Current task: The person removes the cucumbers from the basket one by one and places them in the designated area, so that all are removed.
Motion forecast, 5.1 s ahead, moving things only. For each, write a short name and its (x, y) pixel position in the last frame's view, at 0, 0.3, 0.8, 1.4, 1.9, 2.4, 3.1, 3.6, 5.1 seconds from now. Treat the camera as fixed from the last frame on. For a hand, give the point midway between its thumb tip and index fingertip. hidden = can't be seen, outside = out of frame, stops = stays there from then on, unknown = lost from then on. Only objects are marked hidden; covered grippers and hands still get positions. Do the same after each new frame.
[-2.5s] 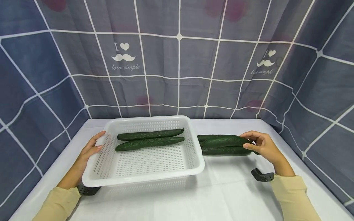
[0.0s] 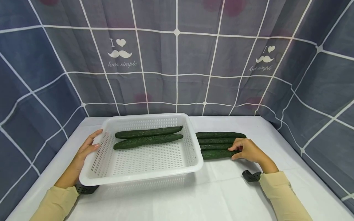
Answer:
right hand: (230, 157) (230, 157) (229, 150) (225, 146) (219, 144) (211, 142) (194, 138) (180, 130) (155, 117)

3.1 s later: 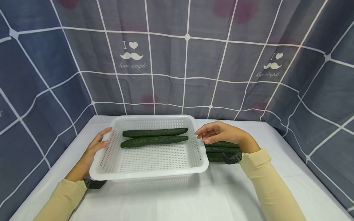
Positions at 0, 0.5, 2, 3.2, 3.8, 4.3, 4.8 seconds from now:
right hand: (200, 140) (186, 131) (162, 118) (158, 129) (158, 132) (157, 135) (155, 135)

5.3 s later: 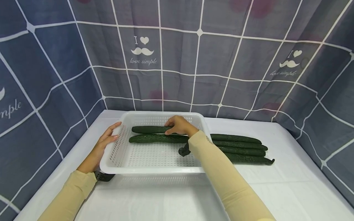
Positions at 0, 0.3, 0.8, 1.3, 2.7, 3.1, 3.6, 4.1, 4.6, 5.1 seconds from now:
dark green cucumber: (163, 130) (163, 127) (163, 124) (165, 122) (183, 120) (191, 125) (205, 133) (215, 141) (227, 145) (239, 150)
right hand: (163, 131) (162, 128) (162, 126) (163, 123) (187, 121) (197, 127) (212, 134) (223, 143) (233, 147) (246, 153)

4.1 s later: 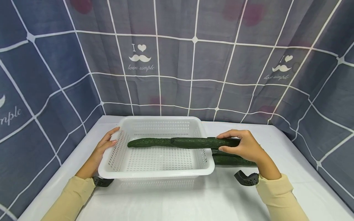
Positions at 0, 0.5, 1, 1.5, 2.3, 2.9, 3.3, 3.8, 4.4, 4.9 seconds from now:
dark green cucumber: (212, 143) (223, 147) (235, 152) (246, 158) (246, 165) (243, 167) stops
right hand: (219, 145) (229, 149) (242, 155) (253, 161) (253, 171) (247, 171) (245, 172) (244, 172) (241, 162) (231, 153)

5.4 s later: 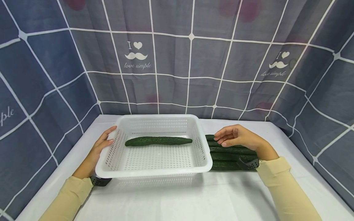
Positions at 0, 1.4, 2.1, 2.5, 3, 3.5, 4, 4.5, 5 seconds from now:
dark green cucumber: (159, 141) (159, 141) (159, 141) (159, 141) (159, 141) (158, 140) (158, 138) (158, 135) (160, 132)
right hand: (218, 143) (176, 122) (164, 127) (160, 132) (159, 137) (159, 141) (159, 140) (158, 136) (160, 132)

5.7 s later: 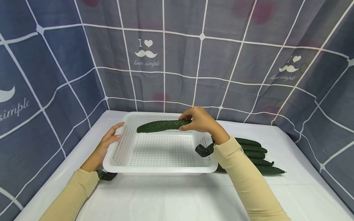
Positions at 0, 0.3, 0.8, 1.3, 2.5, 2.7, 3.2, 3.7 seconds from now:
dark green cucumber: (174, 125) (179, 125) (194, 129) (209, 137) (241, 155) (246, 158) (252, 166) (249, 170)
right hand: (178, 126) (187, 126) (203, 131) (218, 140) (249, 160) (254, 162) (266, 171) (260, 176)

